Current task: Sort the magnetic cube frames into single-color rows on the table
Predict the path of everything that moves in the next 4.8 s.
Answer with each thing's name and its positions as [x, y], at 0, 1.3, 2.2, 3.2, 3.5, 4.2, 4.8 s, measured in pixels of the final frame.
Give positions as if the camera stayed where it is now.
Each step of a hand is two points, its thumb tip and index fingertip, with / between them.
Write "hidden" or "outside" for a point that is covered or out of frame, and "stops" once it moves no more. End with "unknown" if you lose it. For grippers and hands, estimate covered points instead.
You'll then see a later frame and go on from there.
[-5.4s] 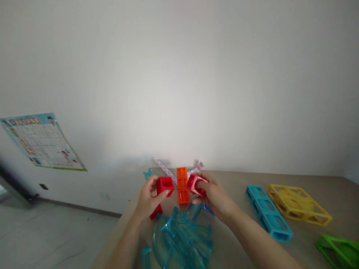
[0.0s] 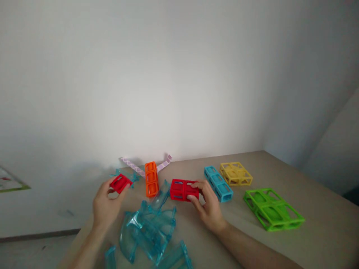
red magnetic cube frame: [178, 190] [163, 203] [167, 206] [164, 212] [164, 207] [194, 182] [196, 186]
red magnetic cube frame: [192, 191] [178, 200] [183, 205] [181, 214] [179, 209] [197, 194] [197, 197]
red magnetic cube frame: [121, 184] [148, 203] [151, 208] [149, 208] [149, 205] [191, 171] [194, 176]
left hand: [131, 186]/[123, 179] [160, 210]/[163, 188] [163, 217]/[164, 195] [158, 215]/[163, 192] [160, 213]/[162, 193] [149, 190]/[151, 179] [118, 181]/[121, 181]
right hand: [192, 195]/[192, 188] [187, 207]/[188, 186] [180, 218]/[183, 191] [180, 225]/[180, 202] [182, 230]/[178, 200] [199, 187]/[198, 178] [194, 191]/[199, 183]

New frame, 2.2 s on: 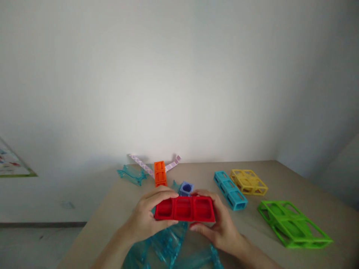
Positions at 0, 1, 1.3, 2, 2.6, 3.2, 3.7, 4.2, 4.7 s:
red magnetic cube frame: [184, 208] [182, 215] [182, 209] [206, 186] [209, 190] stops
red magnetic cube frame: [204, 209] [202, 219] [200, 213] [210, 199] [210, 203] [213, 201] stops
red magnetic cube frame: [164, 209] [163, 209] [163, 205] [203, 174] [205, 180] stops
clear teal straight half-tube: [199, 259] [199, 259] [199, 259] [199, 259] [199, 259] [191, 249] [185, 241] [166, 186] [153, 199]
clear teal straight half-tube: hidden hidden hidden hidden hidden hidden [191, 252] [173, 190] [162, 200]
left hand: [175, 220]/[177, 197] [172, 218]/[175, 194] [173, 216]/[174, 194] [161, 189]/[163, 179] [128, 177]/[131, 178] [129, 177]/[129, 181] [131, 177]/[132, 180] [138, 177]/[144, 171] [144, 186]/[152, 177]
right hand: [192, 223]/[197, 195] [194, 231]/[196, 206] [196, 237]/[194, 203] [210, 192]/[209, 182] [204, 196]/[209, 188] outside [195, 240]/[178, 226] [165, 176]/[167, 185] [151, 194]/[156, 193]

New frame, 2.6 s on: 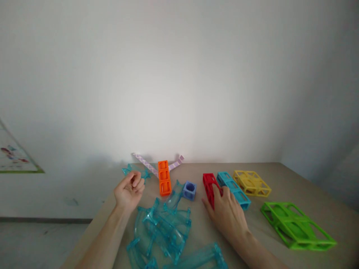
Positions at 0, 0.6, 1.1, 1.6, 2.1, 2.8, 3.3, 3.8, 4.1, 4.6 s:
clear teal straight half-tube: [202, 259] [195, 247] [189, 237] [170, 184] [158, 196] [150, 193] [141, 197] [157, 194] [166, 174] [159, 178]
clear teal straight half-tube: hidden hidden [190, 249] [175, 188] [163, 197] [172, 186] [178, 193] [174, 193] [179, 175] [178, 174]
left hand: [134, 175]/[137, 176] [135, 175]/[135, 179] [136, 175]/[137, 178] [144, 175]/[149, 169] [151, 184]/[157, 176] [144, 174]/[152, 169] [145, 173]/[153, 175] [159, 169]/[166, 164] [172, 172]/[171, 157] [161, 182]/[162, 171]
right hand: [207, 195]/[212, 188] [191, 264]/[183, 264] [199, 237]/[183, 223] [171, 174]/[172, 183] [157, 191]/[161, 191] [168, 177]/[163, 179] [162, 188]/[160, 183] [164, 179]/[162, 182] [177, 173]/[173, 172] [177, 166]/[173, 175]

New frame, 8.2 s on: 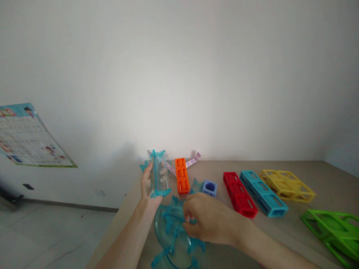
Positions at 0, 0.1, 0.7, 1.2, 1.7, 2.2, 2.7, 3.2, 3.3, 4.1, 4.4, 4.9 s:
clear teal straight half-tube: [159, 173] [158, 174] [157, 174] [157, 174] [160, 177] [157, 178] [157, 178] [161, 181] [162, 181] [168, 180] [169, 181] [175, 185]
clear teal straight half-tube: [162, 173] [161, 174] [159, 174] [159, 174] [164, 177] [160, 177] [161, 178] [166, 180] [167, 180] [173, 179] [175, 180] [179, 183]
clear teal straight half-tube: hidden hidden [195, 221] [195, 221] [191, 210] [188, 201] [187, 176] [194, 162] [193, 163] [180, 177] [191, 172] [187, 181]
clear teal curved half-tube: [182, 220] [183, 220] [195, 181] [192, 184] [196, 166] stops
clear teal curved half-tube: hidden hidden hidden hidden hidden [204, 222] [202, 218] [203, 226] [205, 234] stops
left hand: [155, 162]/[160, 162] [153, 162]/[158, 160] [153, 163]/[157, 159] [154, 163]/[159, 158] [153, 163]/[163, 163] [150, 163]/[157, 163] [151, 164]/[159, 165] [155, 165]/[164, 165] [156, 166]/[164, 165] [165, 167]/[169, 168] [165, 168]/[169, 167] [175, 175]/[176, 162]
right hand: [188, 225]/[187, 224] [192, 214]/[190, 218] [199, 173]/[198, 178] [198, 192]/[198, 186] unknown

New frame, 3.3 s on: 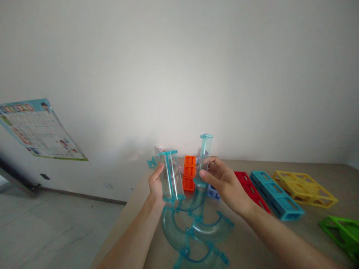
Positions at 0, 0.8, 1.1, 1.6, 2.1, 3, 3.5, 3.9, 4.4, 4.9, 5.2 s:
clear teal straight half-tube: [171, 177] [177, 177] [178, 177] [185, 182] [187, 182] [186, 181] [186, 181] [185, 176] stops
clear teal straight half-tube: [176, 176] [182, 176] [184, 177] [189, 180] [191, 181] [191, 181] [191, 181] [190, 176] stops
clear teal straight half-tube: [204, 161] [190, 175] [200, 169] [197, 178] [198, 179] [198, 180] [198, 180] [198, 175] [198, 172] [209, 166] [212, 164]
left hand: [164, 162]/[173, 162] [174, 164]/[178, 164] [174, 165]/[178, 164] [185, 172]/[185, 160] [187, 174]/[187, 163] [187, 173]/[187, 162] [186, 173]/[185, 161] [185, 176]/[179, 167] [185, 179]/[174, 171] [182, 175]/[176, 168] [184, 173]/[175, 152]
right hand: [201, 171]/[201, 165] [189, 187]/[192, 181] [196, 180]/[200, 167] [197, 175]/[195, 177] [196, 175]/[191, 176] [193, 178]/[189, 171] [193, 178]/[189, 171] [193, 181]/[189, 170] [194, 180]/[190, 167] [201, 171]/[205, 168] [206, 166]/[208, 167]

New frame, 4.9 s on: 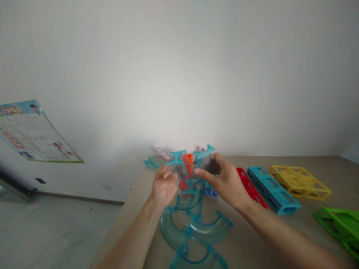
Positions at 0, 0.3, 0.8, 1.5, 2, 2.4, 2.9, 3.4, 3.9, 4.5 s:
clear teal straight half-tube: [179, 172] [180, 173] [177, 172] [178, 171] [178, 171] [178, 172] [179, 174] [176, 181] [176, 181] [180, 182]
clear teal straight half-tube: [185, 170] [186, 172] [183, 170] [183, 169] [184, 170] [184, 170] [184, 173] [181, 178] [182, 179] [185, 181]
clear teal straight half-tube: [204, 164] [208, 161] [197, 160] [192, 169] [193, 169] [192, 169] [194, 167] [188, 174] [191, 174] [193, 179]
left hand: [177, 174]/[171, 167] [179, 172]/[170, 151] [183, 169]/[179, 161] [185, 169]/[178, 160] [178, 163]/[172, 168] [180, 165]/[174, 165] [183, 167]/[178, 167] [170, 158]/[173, 162] [160, 157]/[183, 162] [186, 168]/[180, 163]
right hand: [196, 169]/[201, 166] [201, 163]/[204, 164] [197, 172]/[191, 157] [191, 181]/[190, 170] [194, 178]/[195, 172] [194, 179]/[194, 172] [191, 177]/[192, 169] [190, 178]/[191, 170] [190, 178]/[189, 162] [193, 175]/[189, 166]

